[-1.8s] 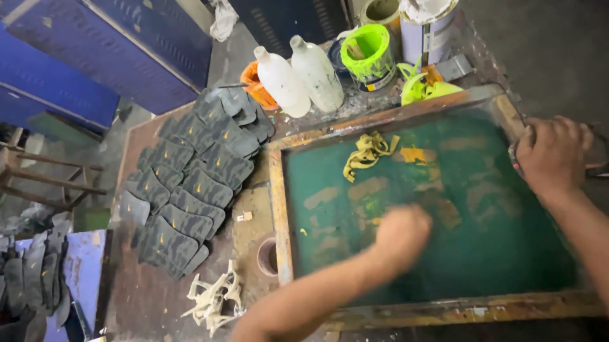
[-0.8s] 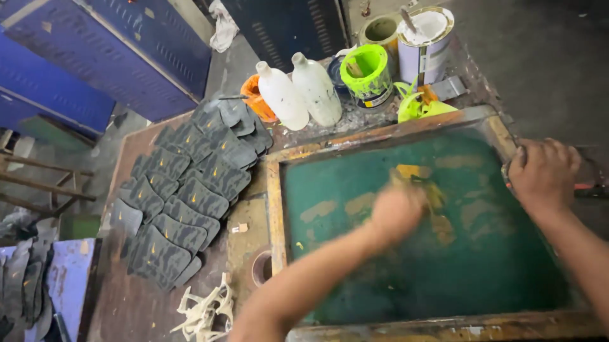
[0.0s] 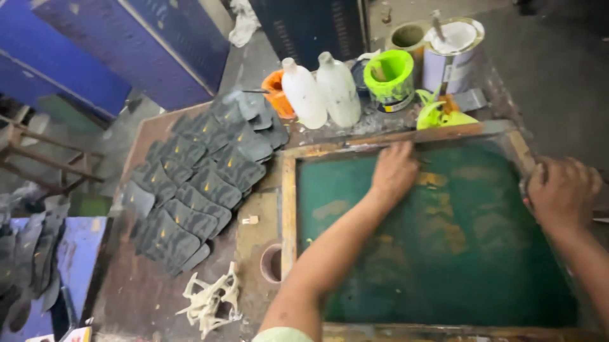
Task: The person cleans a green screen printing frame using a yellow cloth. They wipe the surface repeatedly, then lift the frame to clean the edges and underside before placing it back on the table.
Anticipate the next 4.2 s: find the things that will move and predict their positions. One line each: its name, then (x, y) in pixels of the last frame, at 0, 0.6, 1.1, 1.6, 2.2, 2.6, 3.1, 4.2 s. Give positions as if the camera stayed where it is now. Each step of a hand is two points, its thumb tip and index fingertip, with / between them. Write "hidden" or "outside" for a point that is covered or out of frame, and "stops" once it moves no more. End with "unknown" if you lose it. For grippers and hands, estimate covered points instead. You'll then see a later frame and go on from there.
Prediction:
yellow cloth: (417, 169) (376, 187) (376, 187) (371, 186) (443, 160) (462, 280) (429, 208) (418, 187)
left hand: (408, 174)/(404, 173) (392, 163)/(387, 163) (376, 168)/(372, 166) (361, 171)/(356, 172) (445, 177)/(442, 180) (441, 277)/(449, 271) (420, 228)/(427, 212) (412, 205)/(416, 201)

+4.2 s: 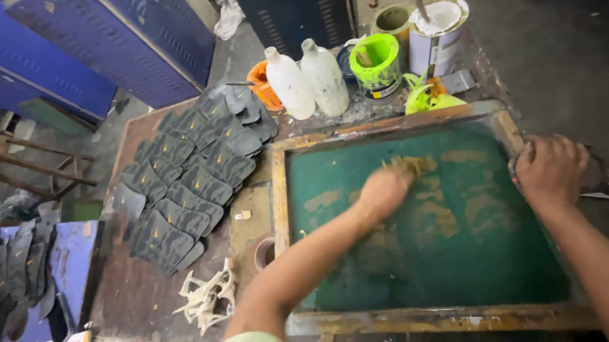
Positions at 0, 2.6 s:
yellow cloth: (407, 167) (395, 181)
left hand: (403, 186)/(406, 181) (386, 201)/(395, 192)

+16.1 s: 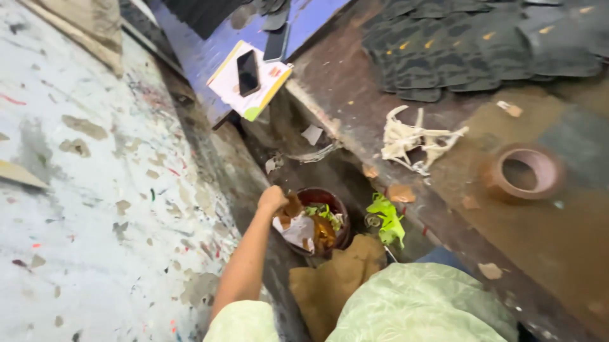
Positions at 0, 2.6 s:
right hand: (569, 241)/(587, 231) (488, 303)/(467, 268)

